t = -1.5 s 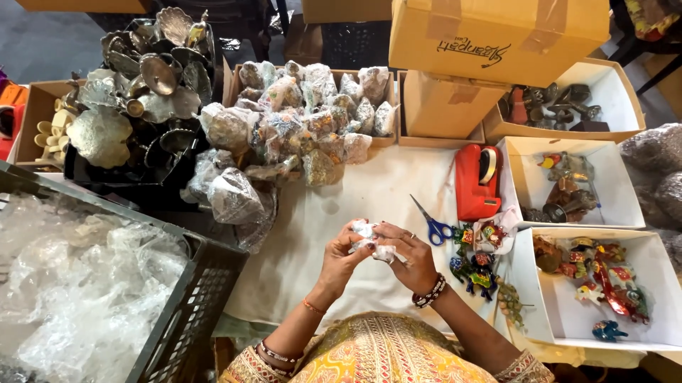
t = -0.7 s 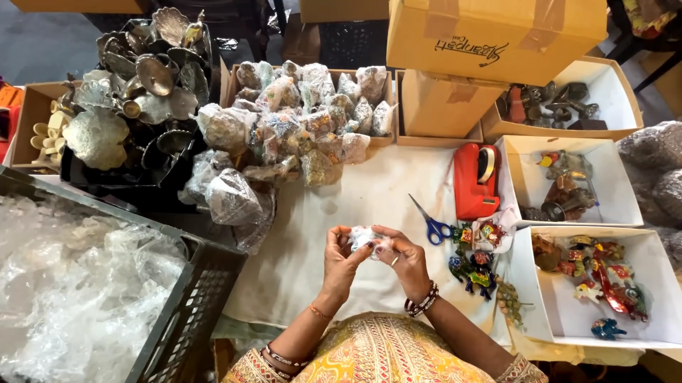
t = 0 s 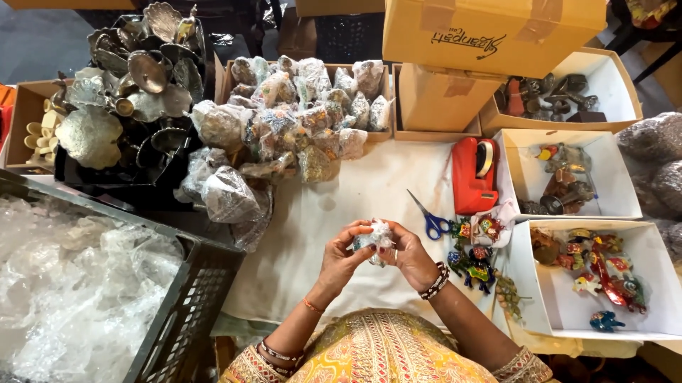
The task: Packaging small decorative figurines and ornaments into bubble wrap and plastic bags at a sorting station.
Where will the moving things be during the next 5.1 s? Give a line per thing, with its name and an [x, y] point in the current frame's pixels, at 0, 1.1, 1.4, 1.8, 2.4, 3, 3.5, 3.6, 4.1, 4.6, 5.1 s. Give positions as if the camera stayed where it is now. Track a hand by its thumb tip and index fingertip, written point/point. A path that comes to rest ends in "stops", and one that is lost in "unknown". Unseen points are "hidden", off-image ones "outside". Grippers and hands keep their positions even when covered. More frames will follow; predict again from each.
small bubble-wrapped teal figurine: [374, 239] [374, 247] [380, 243] [381, 238] [382, 233] [370, 226] [358, 225] [365, 227] [378, 240] stops
left hand: [372, 250]/[373, 230] [375, 252]/[374, 241] [375, 246]/[376, 236] [376, 240]/[379, 228] [377, 242]/[378, 226] [357, 229]/[361, 219] [341, 225]/[354, 211] [347, 229]/[354, 216] [366, 241]/[371, 230] [373, 245]/[369, 217] [373, 251]/[375, 229]
right hand: [378, 253]/[375, 222] [379, 247]/[374, 235] [381, 244]/[376, 229] [386, 243]/[382, 224] [386, 240]/[384, 225] [404, 235]/[396, 210] [395, 237]/[394, 212] [391, 245]/[393, 210] [381, 255]/[380, 224] stops

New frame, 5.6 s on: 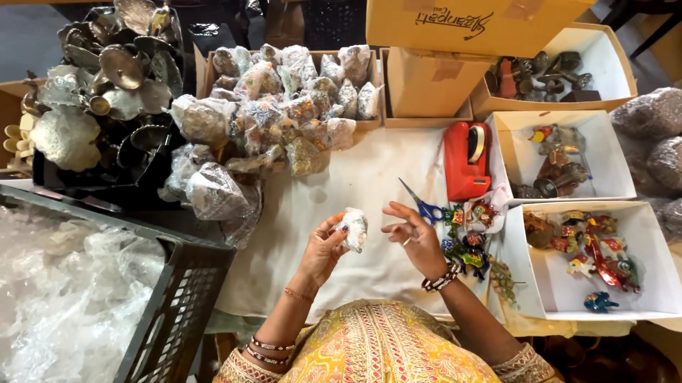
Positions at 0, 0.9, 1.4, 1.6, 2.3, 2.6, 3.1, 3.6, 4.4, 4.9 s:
small bubble-wrapped teal figurine: [354, 229] [362, 250] [339, 246] [328, 240] [331, 241] [332, 239] [333, 240] [337, 228] [344, 227] [346, 232]
left hand: [344, 229]/[347, 216] [364, 255]/[363, 238] [339, 250]/[337, 235] [323, 245]/[321, 231] [329, 246]/[326, 232] [331, 244]/[328, 231] [331, 244]/[329, 231] [339, 236]/[334, 220] [352, 241]/[349, 224] [354, 243]/[348, 224]
right hand: [392, 231]/[392, 203] [370, 243]/[368, 237] [413, 209]/[410, 204] [480, 178]/[481, 175] [475, 167]/[477, 172] [483, 175]/[481, 179] [472, 191]/[473, 196] [482, 198]/[487, 199] [360, 228]/[361, 235] [358, 232]/[363, 239]

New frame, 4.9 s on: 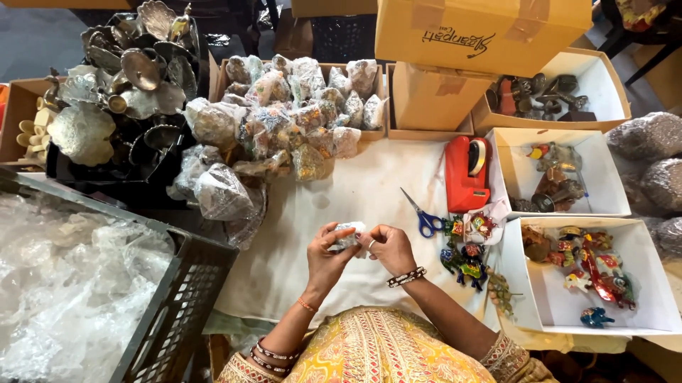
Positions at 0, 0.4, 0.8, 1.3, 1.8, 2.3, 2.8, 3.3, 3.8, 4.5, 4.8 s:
small bubble-wrapped teal figurine: [350, 235] [352, 238] [352, 235] [352, 240] [358, 246] [352, 236] [359, 232] [365, 231] [364, 235] [353, 241] [355, 247]
left hand: [356, 246]/[352, 228] [352, 245]/[348, 227] [346, 240]/[343, 225] [358, 250]/[353, 230] [365, 256]/[359, 229] [357, 245]/[349, 225] [364, 245]/[357, 224] [370, 251]/[361, 221] [366, 251]/[359, 226] [352, 253]/[346, 230] [354, 259]/[349, 234]
right hand: [360, 236]/[365, 243] [362, 233]/[362, 229] [369, 236]/[366, 230] [363, 229]/[369, 210] [366, 227]/[365, 222] [366, 238]/[363, 225] [374, 232]/[370, 223] [375, 229]/[373, 223] [373, 234]/[370, 228] [478, 195]/[477, 193] [479, 183]/[482, 187]

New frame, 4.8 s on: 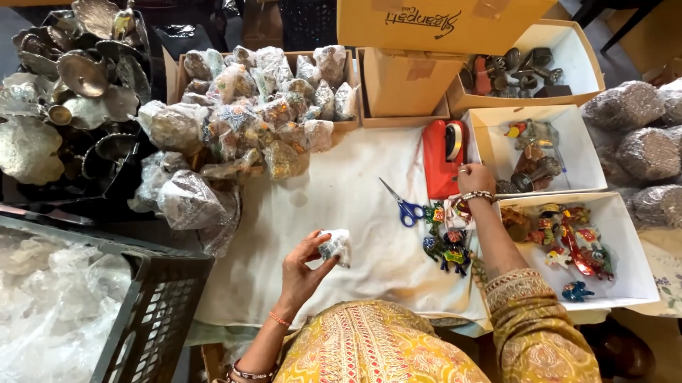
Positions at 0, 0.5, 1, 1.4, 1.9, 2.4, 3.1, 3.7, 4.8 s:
small bubble-wrapped teal figurine: [336, 246] [336, 244] [339, 244] [335, 244] [326, 242] [331, 240] [330, 242] [320, 236] [331, 255]
left hand: [335, 257]/[328, 233] [335, 256]/[329, 233] [338, 256]/[333, 231] [335, 256]/[329, 232] [332, 253]/[323, 232] [338, 253]/[328, 232] [335, 254]/[324, 232] [317, 241]/[307, 226] [333, 256]/[334, 246]
right hand: [461, 166]/[465, 170] [461, 164]/[461, 168] [461, 187]/[463, 192] [463, 190]/[466, 193] [442, 201]/[442, 199] [340, 238]/[342, 246] [343, 239]/[348, 239] [352, 239]/[355, 232] [352, 232]/[349, 230]

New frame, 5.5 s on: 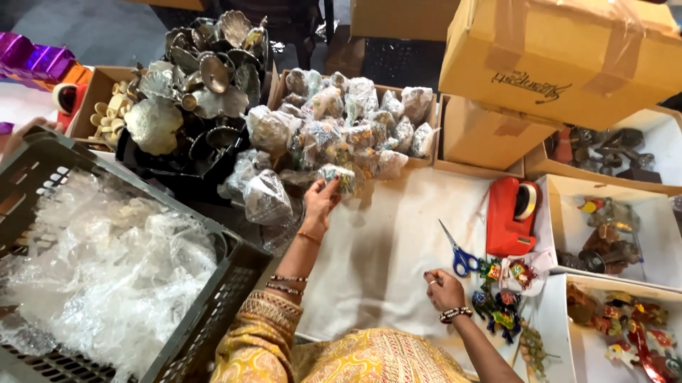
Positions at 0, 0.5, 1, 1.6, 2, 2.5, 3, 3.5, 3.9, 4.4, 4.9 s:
small bubble-wrapped teal figurine: [337, 178] [338, 117] [338, 108] stops
clear bubble wrap sheet: hidden hidden hidden hidden hidden hidden hidden hidden hidden [183, 304] [245, 284]
left hand: [336, 178]/[335, 179] [336, 117]/[331, 119] [342, 139]/[343, 135] [358, 275]/[355, 250] [354, 288]/[353, 262] [351, 284]/[348, 259] [315, 270]/[308, 252] [89, 309]/[75, 290] [116, 311]/[107, 312] [171, 325]/[185, 298] [182, 312]/[161, 303]
right hand: [426, 273]/[424, 278] [429, 271]/[426, 277] [432, 273]/[429, 278] [433, 271]/[430, 275] [427, 269]/[427, 273] [443, 298]/[445, 304] [442, 287]/[446, 297] [447, 279]/[450, 288] [429, 250]/[427, 256] [323, 270]/[315, 256] [304, 262]/[294, 262]

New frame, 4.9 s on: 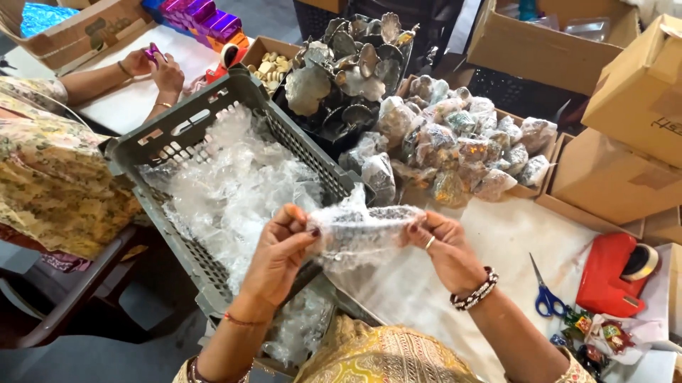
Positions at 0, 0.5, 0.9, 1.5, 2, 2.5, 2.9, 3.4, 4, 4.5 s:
clear bubble wrap sheet: [362, 232] [376, 236] [391, 237] [431, 244] [432, 208] [406, 219] [420, 235] [433, 279] [455, 312] [479, 339]
left hand: [312, 235]/[299, 222] [300, 203]/[324, 190] [380, 228]/[383, 218] [415, 228]/[416, 222] [345, 173]/[370, 158] [412, 229]/[417, 222] [420, 242]/[432, 226] [426, 250]/[422, 209] [460, 306]/[453, 306] [489, 327]/[492, 325]
right hand: [412, 233]/[403, 231] [438, 203]/[431, 203] [424, 229]/[426, 208] [454, 232]/[452, 230] [473, 204]/[466, 207] [456, 229]/[456, 234] [457, 255]/[446, 254] [469, 263]/[466, 265] [463, 317]/[464, 311] [491, 347]/[489, 342]

